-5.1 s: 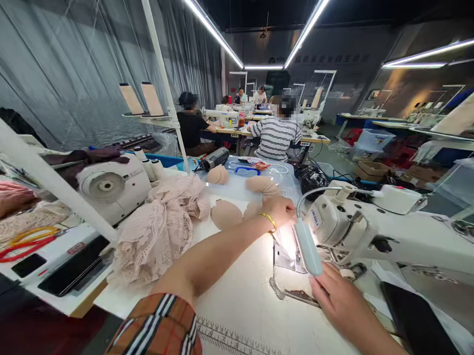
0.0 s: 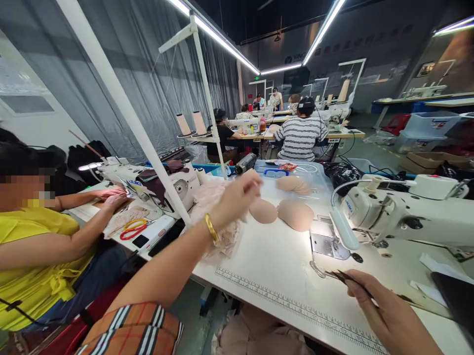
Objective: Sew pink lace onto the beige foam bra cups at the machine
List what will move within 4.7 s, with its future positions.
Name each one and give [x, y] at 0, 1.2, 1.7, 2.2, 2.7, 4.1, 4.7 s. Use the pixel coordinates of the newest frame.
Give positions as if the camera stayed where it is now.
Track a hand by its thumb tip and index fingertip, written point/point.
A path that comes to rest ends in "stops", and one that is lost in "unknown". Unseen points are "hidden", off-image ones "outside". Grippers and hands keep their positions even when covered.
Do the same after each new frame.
pink lace piece: hidden [292, 258] [316, 285] [315, 289] [323, 283] [342, 294] [329, 280]
beige foam bra cup: [295, 214] [295, 214] [295, 214] [295, 214] [295, 214] [306, 305] [303, 280]
black metal thread snips: [344, 278] [412, 281] stops
left hand: [260, 188]/[262, 186] [285, 249]/[287, 243] [314, 321]/[309, 317] [308, 260]/[307, 266] [326, 292]/[326, 255] [332, 285]/[330, 284] [321, 274]/[321, 259]
right hand: [349, 286]/[343, 277] [365, 290]/[358, 275] [348, 269]/[328, 269] [330, 265]/[328, 279] [333, 262]/[332, 276] [331, 254]/[327, 263] [332, 263]/[328, 269]

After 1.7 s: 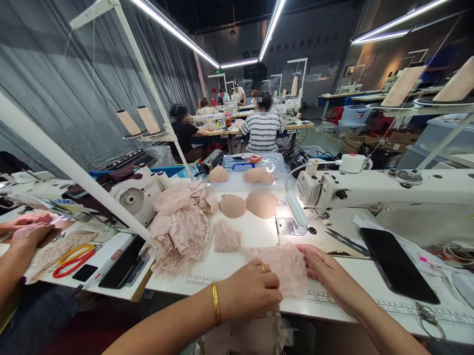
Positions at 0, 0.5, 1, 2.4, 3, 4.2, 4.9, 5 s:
pink lace piece: [281, 268] [281, 271] [285, 265] [300, 271] [290, 261] [280, 238] stops
beige foam bra cup: [262, 203] [262, 203] [262, 203] [278, 288] [274, 266] [279, 236] stops
left hand: [281, 302]/[278, 299] [273, 247]/[273, 252] [287, 273]/[286, 239] [292, 265]/[291, 264] [284, 257]/[283, 243] [281, 237]/[277, 242] [289, 238]/[283, 241] [290, 236]/[285, 238]
right hand: [303, 247]/[290, 250] [291, 247]/[291, 259] [291, 245]/[292, 256] [290, 236]/[288, 245] [290, 245]/[289, 250] [307, 240]/[292, 242] [306, 238]/[294, 240] [303, 237]/[294, 239]

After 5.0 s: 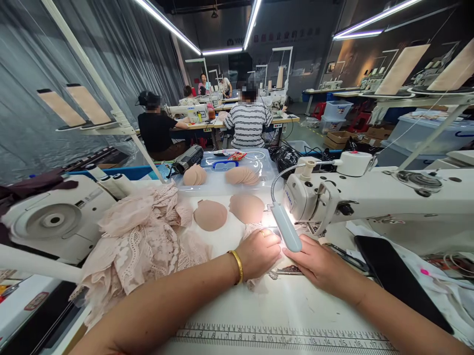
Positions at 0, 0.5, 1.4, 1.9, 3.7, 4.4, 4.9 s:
pink lace piece: [267, 260] [275, 258] [279, 255] [278, 254] [237, 273] [265, 317] [278, 342]
beige foam bra cup: [265, 256] [272, 252] [275, 251] [275, 251] [253, 270] [271, 333] [280, 341]
left hand: [279, 254]/[273, 257] [281, 252]/[274, 253] [278, 248]/[276, 249] [284, 256]/[280, 249] [288, 308]/[283, 296] outside/[272, 313] [249, 293]/[277, 286]
right hand: [295, 257]/[283, 260] [300, 255]/[291, 262] [303, 253]/[296, 260] [301, 250]/[296, 255] unknown

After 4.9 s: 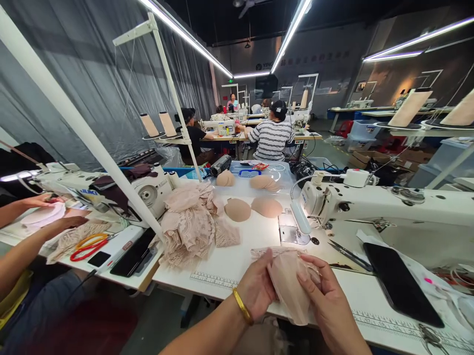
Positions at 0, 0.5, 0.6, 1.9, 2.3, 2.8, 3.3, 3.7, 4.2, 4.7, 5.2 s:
pink lace piece: [289, 281] [291, 276] [292, 276] [291, 274] [290, 266] [294, 257] [306, 278] [318, 276] [319, 276] [314, 271] [304, 263]
beige foam bra cup: [290, 284] [292, 279] [293, 279] [292, 276] [291, 267] [296, 259] [305, 274] [316, 271] [317, 272] [313, 266] [304, 259]
left hand: [272, 247]/[291, 253] [285, 254]/[288, 253] [286, 255]/[288, 253] [288, 252]/[285, 254] [284, 243]/[282, 244] [295, 258]/[298, 255] [288, 268]/[290, 270] [297, 271]/[301, 273] [300, 274]/[306, 275] [290, 262]/[295, 264] [280, 247]/[286, 249]
right hand: [300, 273]/[300, 259] [308, 265]/[309, 259] [309, 266]/[312, 261] [303, 269]/[303, 252] [302, 273]/[305, 253] [305, 277]/[308, 247] [308, 245]/[300, 250] [316, 244]/[306, 251] [316, 244]/[303, 246] [318, 243]/[304, 246] [319, 248]/[313, 259]

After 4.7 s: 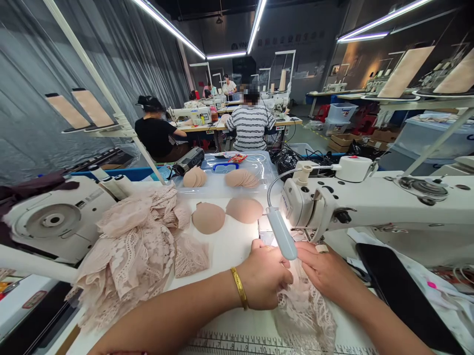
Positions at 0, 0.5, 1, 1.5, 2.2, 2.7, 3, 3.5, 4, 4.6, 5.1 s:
pink lace piece: [304, 301] [289, 291] [286, 284] [286, 273] [281, 262] [283, 256] [281, 260] [277, 250] [277, 252] [277, 249] [271, 246]
beige foam bra cup: [302, 294] [289, 284] [286, 278] [286, 269] [281, 262] [282, 258] [280, 266] [277, 252] [277, 253] [277, 250] [272, 250]
left hand: [273, 291]/[279, 293] [260, 270]/[267, 273] [260, 265]/[269, 265] [265, 260]/[271, 260] [269, 262]/[269, 255] [268, 302]/[275, 267] [266, 269]/[273, 269] [266, 257]/[266, 260] [268, 254]/[271, 258] [267, 257]/[269, 261] [266, 258]/[273, 257]
right hand: [306, 259]/[290, 262] [308, 265]/[302, 279] [311, 262]/[300, 269] [315, 256]/[301, 251] [302, 269]/[291, 261] [312, 256]/[304, 262] [309, 264]/[303, 270] [299, 257]/[286, 248] [303, 252]/[295, 248] [304, 250]/[297, 246] [304, 253]/[299, 251]

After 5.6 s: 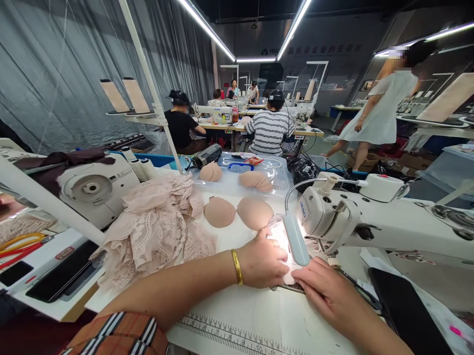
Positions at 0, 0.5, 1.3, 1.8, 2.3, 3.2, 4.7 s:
pink lace piece: [281, 245] [279, 239] [273, 234] stops
pink lace piece: [200, 245] [200, 245] [200, 245] [200, 245] [232, 302] [277, 334] [271, 328]
beige foam bra cup: [281, 247] [279, 241] [275, 234] stops
beige foam bra cup: [219, 211] [219, 211] [219, 211] [219, 211] [219, 211] [219, 211] [259, 270]
left hand: [282, 276]/[275, 273] [286, 273]/[275, 271] [256, 301]/[256, 276] [215, 310]/[225, 307] [238, 291]/[214, 300] [244, 308]/[246, 302] [245, 271]/[235, 261]
right hand: [303, 278]/[298, 287] [304, 273]/[299, 282] [305, 277]/[296, 268] [261, 312]/[250, 299] unknown

